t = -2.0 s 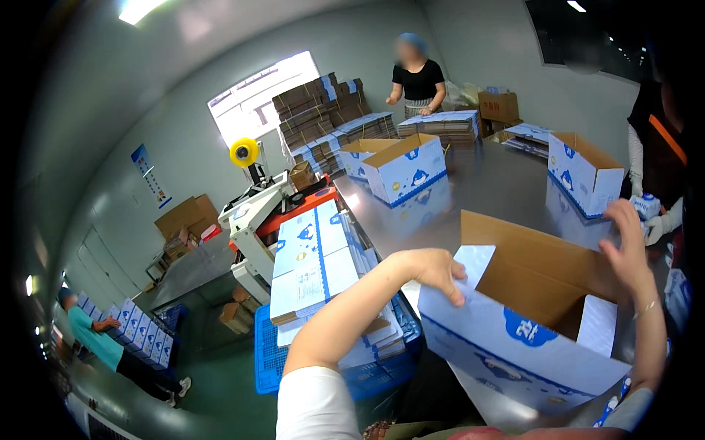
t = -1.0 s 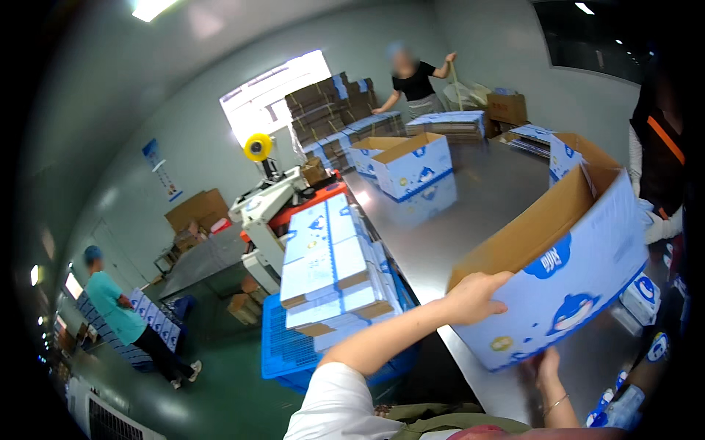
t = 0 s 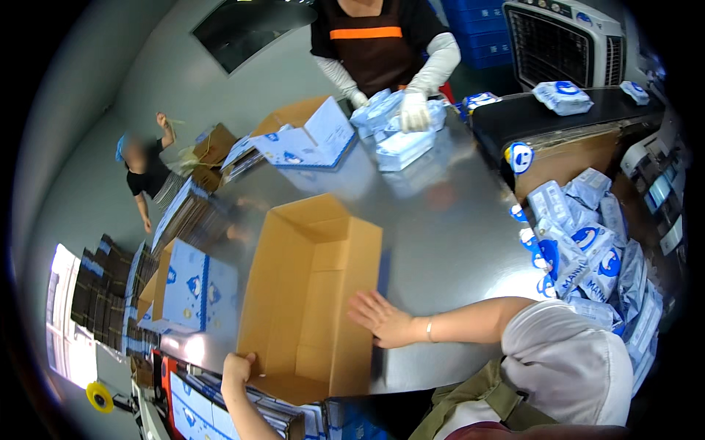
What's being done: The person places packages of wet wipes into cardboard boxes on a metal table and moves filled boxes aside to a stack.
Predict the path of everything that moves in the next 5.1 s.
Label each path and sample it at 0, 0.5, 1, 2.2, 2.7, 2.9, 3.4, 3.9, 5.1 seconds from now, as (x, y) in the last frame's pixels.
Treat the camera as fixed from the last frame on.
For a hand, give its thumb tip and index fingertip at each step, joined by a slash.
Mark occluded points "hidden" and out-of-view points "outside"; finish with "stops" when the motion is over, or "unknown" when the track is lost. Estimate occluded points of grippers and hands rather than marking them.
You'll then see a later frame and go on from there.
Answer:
blue printed cardboard box: (308, 299) (301, 300) (296, 310) (311, 308) (291, 305) stops
pack of wet wipes: (562, 98) (562, 98) (458, 145) (282, 368) stops
pack of wet wipes: (634, 92) (634, 92) (634, 92) (634, 92) (634, 92) (634, 92) (634, 92) (470, 295) (460, 347)
pack of wet wipes: hidden (636, 85) (636, 85) (636, 85) (636, 85) (636, 85) (445, 123) (454, 256) (442, 316)
left hand: (254, 356)/(247, 357) (241, 361)/(233, 353) (244, 362)/(237, 355) (251, 344)/(245, 353) (440, 315)/(427, 295) (430, 317)/(411, 299) (433, 318)/(415, 302) (434, 346)/(418, 329) (436, 362)/(405, 312)
right hand: (378, 340)/(349, 312) (388, 332)/(358, 309) (459, 153)/(446, 136) (358, 352)/(330, 334) (443, 295)/(429, 271) (498, 178)/(477, 154) (467, 136)/(445, 106) (494, 270)/(466, 255) (465, 208)/(449, 172)

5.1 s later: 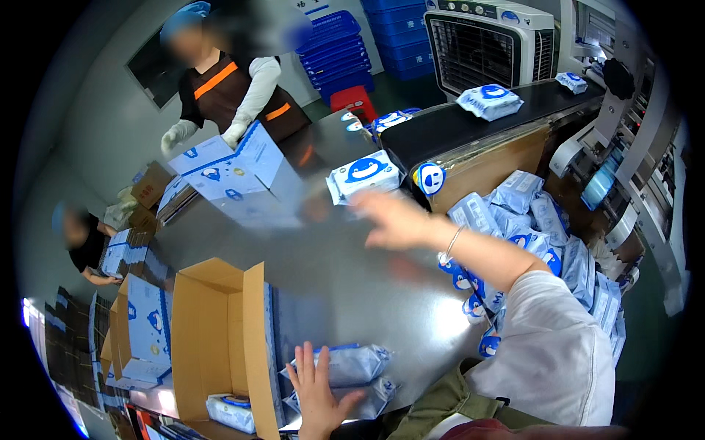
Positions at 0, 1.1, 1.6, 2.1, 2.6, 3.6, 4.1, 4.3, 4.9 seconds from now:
blue printed cardboard box: (224, 346) (224, 346) (224, 346) (224, 346) (224, 346) (299, 362) (312, 340) (279, 332) (160, 303)
pack of wet wipes: (355, 400) (337, 397) (333, 410) (336, 403) (267, 396) (257, 401) (257, 401) (257, 401) hidden
pack of wet wipes: (347, 364) (313, 359) (314, 381) (325, 376) (277, 356) (282, 376) (282, 376) (282, 376) hidden
pack of wet wipes: (363, 176) (365, 217) (392, 289) (352, 333) (291, 313) (313, 355) (313, 355) (313, 355) hidden
pack of wet wipes: (489, 101) (349, 191) (382, 240) (366, 292) (300, 215) (347, 322) (347, 322) (347, 322) hidden
left hand: (367, 395)/(327, 352) (369, 354)/(345, 340) (373, 364)/(349, 347) (329, 405)/(339, 398) (295, 428)/(244, 401) (310, 431)/(301, 411) (287, 404)/(273, 403) (228, 416)/(209, 409) outside
right hand: (376, 241)/(354, 208) (379, 193)/(352, 172) (412, 260)/(384, 219) (357, 292)/(358, 268) (394, 192)/(371, 180) (444, 350)/(427, 313) (430, 314)/(435, 271) (361, 335)/(361, 306) (283, 378)/(262, 372)

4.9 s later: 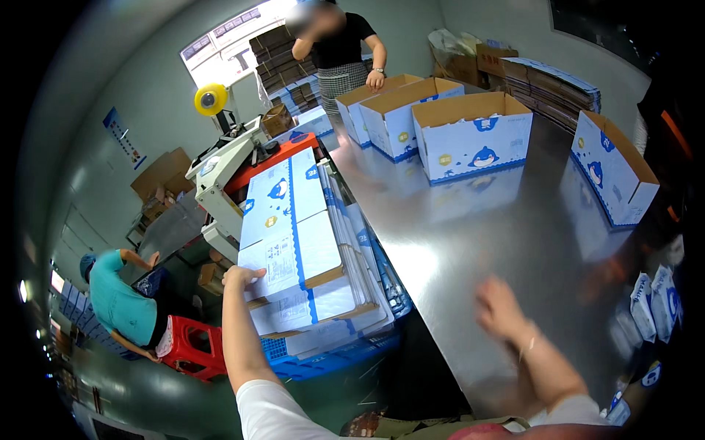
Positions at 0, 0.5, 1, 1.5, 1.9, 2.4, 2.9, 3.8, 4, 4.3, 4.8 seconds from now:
blue printed cardboard box: (286, 225) (320, 177) (567, 314) (559, 332) (569, 328) (608, 317) (554, 322) (514, 266) (518, 268) (522, 270) (537, 287)
pack of wet wipes: hidden hidden hidden hidden hidden hidden hidden hidden (664, 325) (628, 358) (659, 310)
left hand: (260, 272)/(238, 275) (319, 258)/(317, 260) (437, 367)/(429, 339) (495, 320)/(501, 274) (468, 275)/(442, 250) (558, 368)/(566, 348) (480, 281)/(476, 255) (430, 245)/(424, 235) (438, 248)/(429, 237) (448, 245)/(434, 238) (480, 235)/(467, 233)
right hand: (484, 306)/(483, 282) (528, 337)/(532, 316) (640, 321)/(641, 323) (616, 331)/(626, 319) (580, 387)/(608, 332) (549, 399)/(547, 389) (548, 385)/(544, 378) (609, 324)/(620, 295) (647, 317)/(658, 292) (610, 368)/(625, 339) (657, 327)/(666, 300)

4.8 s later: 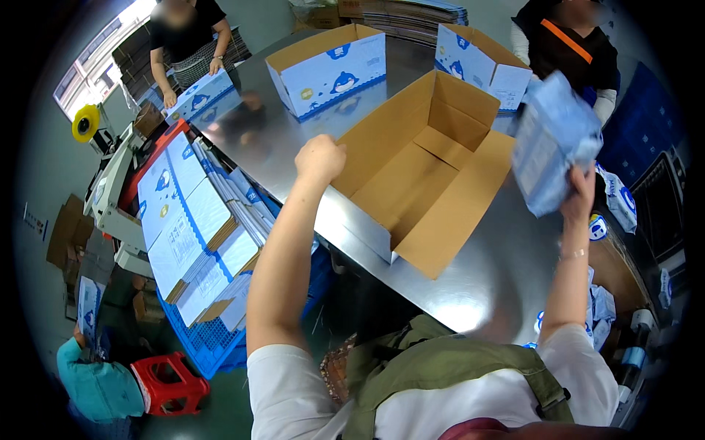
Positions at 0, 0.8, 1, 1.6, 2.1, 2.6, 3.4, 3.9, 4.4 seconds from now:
blue printed cardboard box: (419, 174) (371, 145) stops
pack of wet wipes: (554, 143) (385, 172) (345, 181) stops
pack of wet wipes: (619, 200) (619, 200) (619, 200) (619, 200) (561, 213) (526, 229) (529, 271) (528, 249) (511, 250)
pack of wet wipes: (665, 288) (665, 288) (665, 288) (589, 158) (541, 214) (528, 201) (519, 241) (508, 231) (499, 229)
pack of wet wipes: hidden hidden hidden (677, 268) (677, 268) (677, 268) (677, 268) (618, 187) (566, 164)
left hand: (344, 146)/(333, 150) (371, 146)/(375, 121) (465, 251)/(472, 225) (433, 250)/(425, 224) (434, 252)/(429, 236) (468, 260)/(453, 218) (478, 257)/(468, 224) (484, 257)/(468, 232) (486, 257)/(474, 232)
right hand: (566, 168)/(566, 146) (479, 270)/(492, 247) (488, 255)/(496, 230) (588, 186)/(587, 155) (522, 262)/(525, 223) (501, 233)/(487, 198) (556, 213)/(567, 190) (610, 206)/(613, 179) (559, 187)/(554, 163)

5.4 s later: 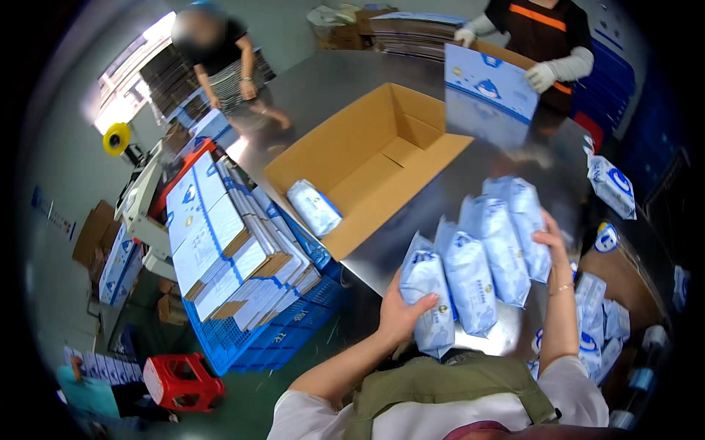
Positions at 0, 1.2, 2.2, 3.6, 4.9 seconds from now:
blue printed cardboard box: (363, 170) (394, 227) (189, 127) (189, 127) hidden
blue printed cardboard box: (206, 222) (206, 222) (206, 193) (411, 204) (413, 205)
pack of wet wipes: (426, 295) (379, 200) hidden hidden hidden
pack of wet wipes: (467, 277) (411, 212) hidden hidden hidden
pack of wet wipes: (498, 250) (446, 228) hidden hidden hidden
pack of wet wipes: (523, 225) (491, 244) hidden hidden hidden
left hand: (435, 295)/(415, 269) (347, 219)/(343, 193) (170, 234)/(169, 238) (364, 206)/(351, 172) (329, 200)/(312, 196)
right hand: (538, 237)/(528, 205) (500, 314)/(520, 280) (396, 262)/(392, 237) (484, 145)/(481, 112) (452, 251)/(452, 246)

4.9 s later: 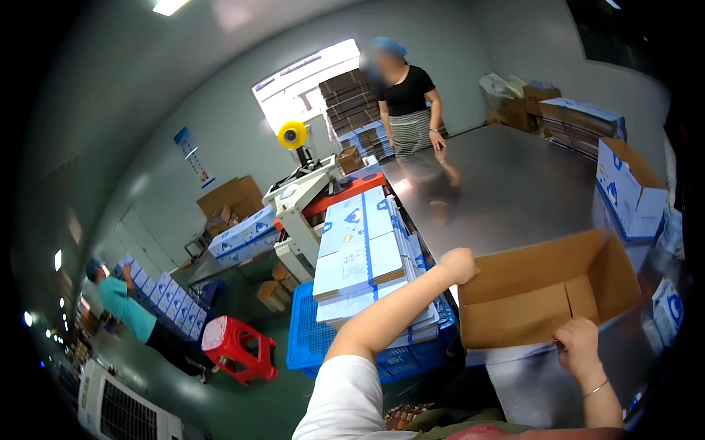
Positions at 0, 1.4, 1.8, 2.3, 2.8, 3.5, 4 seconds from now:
blue printed cardboard box: (545, 297) (525, 260) (530, 255) (511, 250) (535, 256) (541, 258) (525, 242)
pack of wet wipes: hidden hidden (674, 303) (674, 303) (610, 340) (478, 281) (483, 270)
left hand: (483, 269)/(470, 261) (454, 242)/(448, 244) (463, 244)/(456, 244) (453, 242)/(448, 238) (467, 242)/(464, 243) (472, 241)/(468, 241) (568, 279)/(573, 256)
right hand: (560, 346)/(561, 340) (564, 339)/(575, 319) (566, 341)/(577, 321) (645, 313)/(656, 278) (610, 357)/(625, 331) (497, 309)/(502, 289) (553, 383)/(566, 361)

